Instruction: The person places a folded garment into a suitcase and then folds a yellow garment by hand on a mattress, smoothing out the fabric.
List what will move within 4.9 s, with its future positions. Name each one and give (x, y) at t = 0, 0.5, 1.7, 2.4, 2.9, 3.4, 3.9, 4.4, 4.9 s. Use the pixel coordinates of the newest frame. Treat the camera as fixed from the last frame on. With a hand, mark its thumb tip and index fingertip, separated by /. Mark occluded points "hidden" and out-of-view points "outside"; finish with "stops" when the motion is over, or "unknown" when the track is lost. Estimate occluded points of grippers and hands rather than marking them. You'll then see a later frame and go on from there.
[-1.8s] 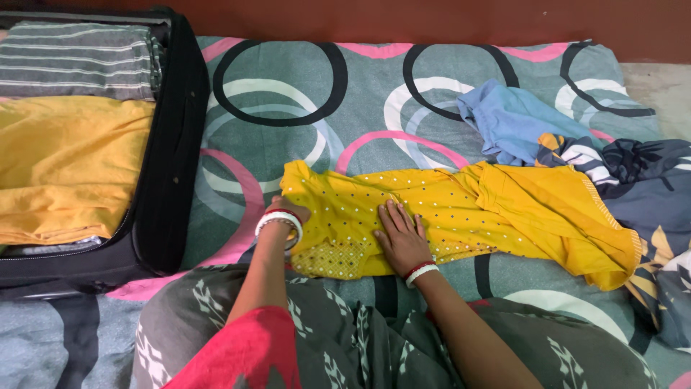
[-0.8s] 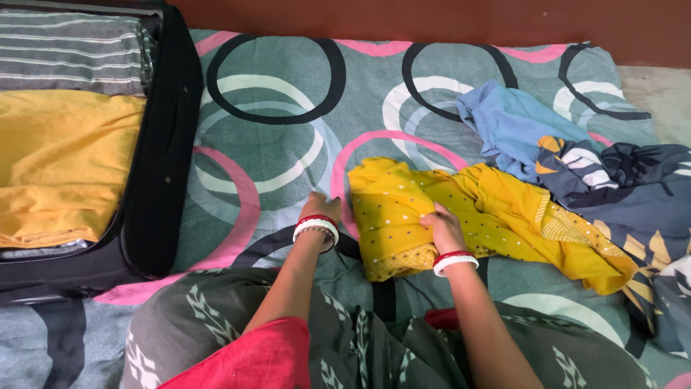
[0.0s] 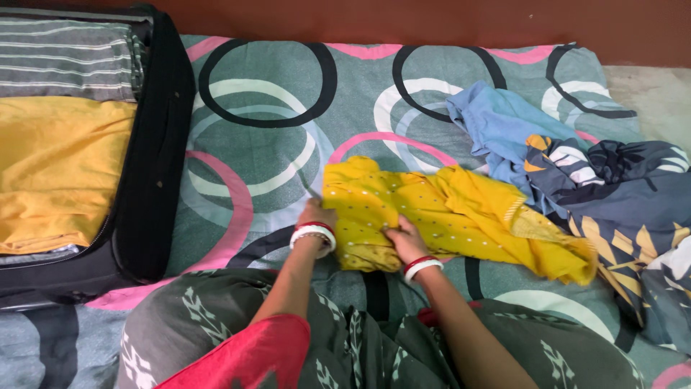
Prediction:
yellow dotted garment: (443, 218) (424, 216) (422, 217) (421, 214) (421, 215) (428, 217) stops
left hand: (330, 211)/(319, 206) (341, 210)/(319, 178) (377, 235)/(355, 199) stops
right hand: (384, 229)/(382, 218) (365, 233)/(363, 218) (432, 214)/(423, 213) (439, 221)/(439, 222) (442, 245)/(441, 239) (511, 181)/(525, 148) (511, 186)/(514, 182) (494, 180)/(511, 175) (519, 171)/(524, 158)

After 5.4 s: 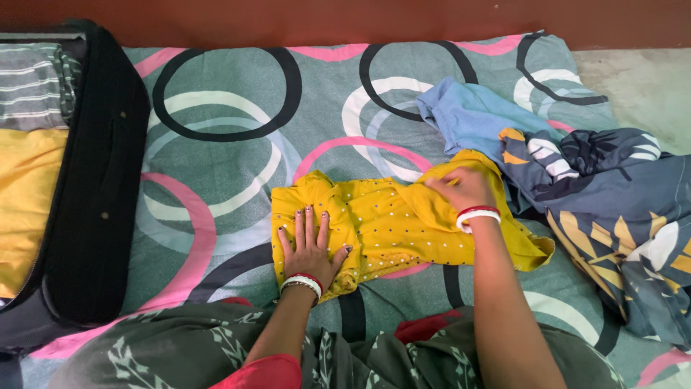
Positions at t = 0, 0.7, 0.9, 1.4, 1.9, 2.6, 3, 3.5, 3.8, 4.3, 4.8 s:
left hand: (346, 248)/(323, 212) (348, 248)/(324, 211) (346, 245)/(323, 209) (296, 230)/(269, 212) (297, 260)/(267, 256) (320, 330)/(314, 322) (352, 361)/(348, 350) (328, 342)/(321, 329) (324, 344)/(316, 330) (316, 354)/(307, 339) (357, 334)/(355, 318)
right hand: (431, 185)/(445, 183) (476, 182)/(481, 166) (439, 179)/(439, 173) (371, 240)/(374, 214) (371, 270)/(372, 240) (366, 280)/(354, 255) (363, 287)/(346, 263) (360, 269)/(345, 242) (349, 280)/(329, 258) (347, 283)/(337, 271) (342, 276)/(339, 265)

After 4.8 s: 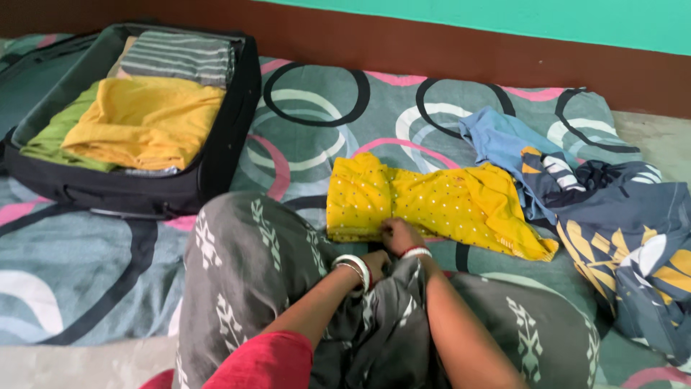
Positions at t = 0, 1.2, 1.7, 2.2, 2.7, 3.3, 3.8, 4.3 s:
yellow dotted garment: (432, 204) (433, 193) (420, 197) stops
left hand: (386, 278)/(386, 270) (348, 187)/(329, 187) (327, 190)/(313, 187) (389, 198)/(370, 173) (389, 211)/(371, 182) (389, 211)/(371, 182) (390, 202)/(369, 179) (330, 189)/(312, 190)
right hand: (382, 233)/(382, 227) (406, 188)/(409, 177) (387, 203)/(389, 188) (447, 200)/(448, 202) (507, 179)/(521, 159) (430, 202)/(431, 201) (402, 198)/(409, 180) (399, 197)/(405, 181)

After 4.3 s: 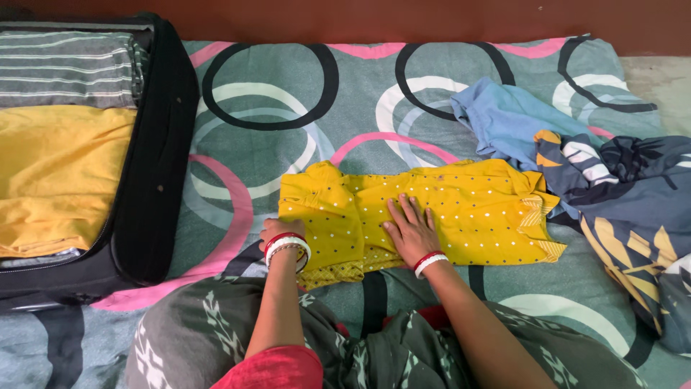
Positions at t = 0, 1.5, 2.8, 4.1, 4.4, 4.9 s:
yellow dotted garment: (413, 218) (456, 215) (412, 224) stops
left hand: (295, 224)/(272, 225) (388, 232)/(375, 227) (377, 237)/(367, 206) stops
right hand: (386, 225)/(390, 201) (429, 215)/(442, 205) (372, 219)/(369, 194) (496, 187)/(503, 170) (484, 193)/(486, 185) (490, 184)/(490, 178)

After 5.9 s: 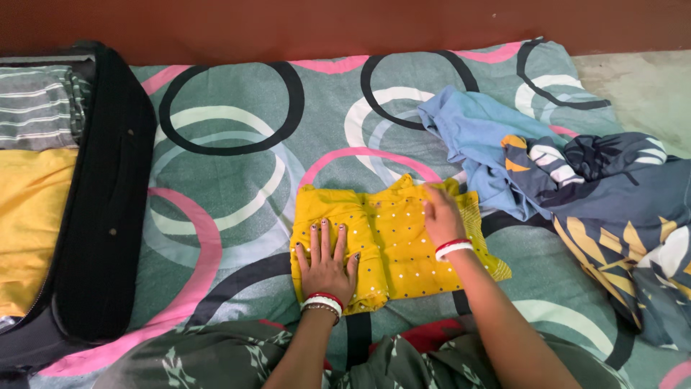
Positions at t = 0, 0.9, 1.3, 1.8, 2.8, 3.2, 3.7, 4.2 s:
right hand: (425, 203)/(425, 185) (423, 207)/(438, 203) (419, 205)/(432, 196) (443, 182)/(441, 170) (418, 183)/(425, 180) (436, 181)/(437, 178) (376, 216)/(380, 189) (454, 201)/(476, 187)

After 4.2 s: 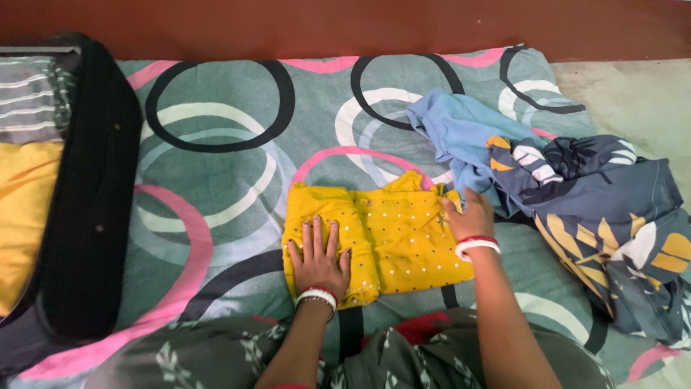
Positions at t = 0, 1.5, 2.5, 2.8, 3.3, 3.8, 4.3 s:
yellow dotted garment: (381, 241) (399, 236) (415, 238) (393, 243) (364, 241) (367, 244) (374, 249)
left hand: (346, 253)/(333, 223) (385, 256)/(385, 232) (395, 267)/(376, 250) (366, 253)/(366, 245) (350, 251)/(337, 248) (357, 260)/(344, 251) (350, 248)/(366, 245)
right hand: (445, 200)/(466, 186) (381, 223)/(375, 222) (436, 213)/(458, 219) (414, 220)/(409, 216) (394, 220)/(392, 217) (389, 227)/(407, 221) (397, 229)/(384, 233)

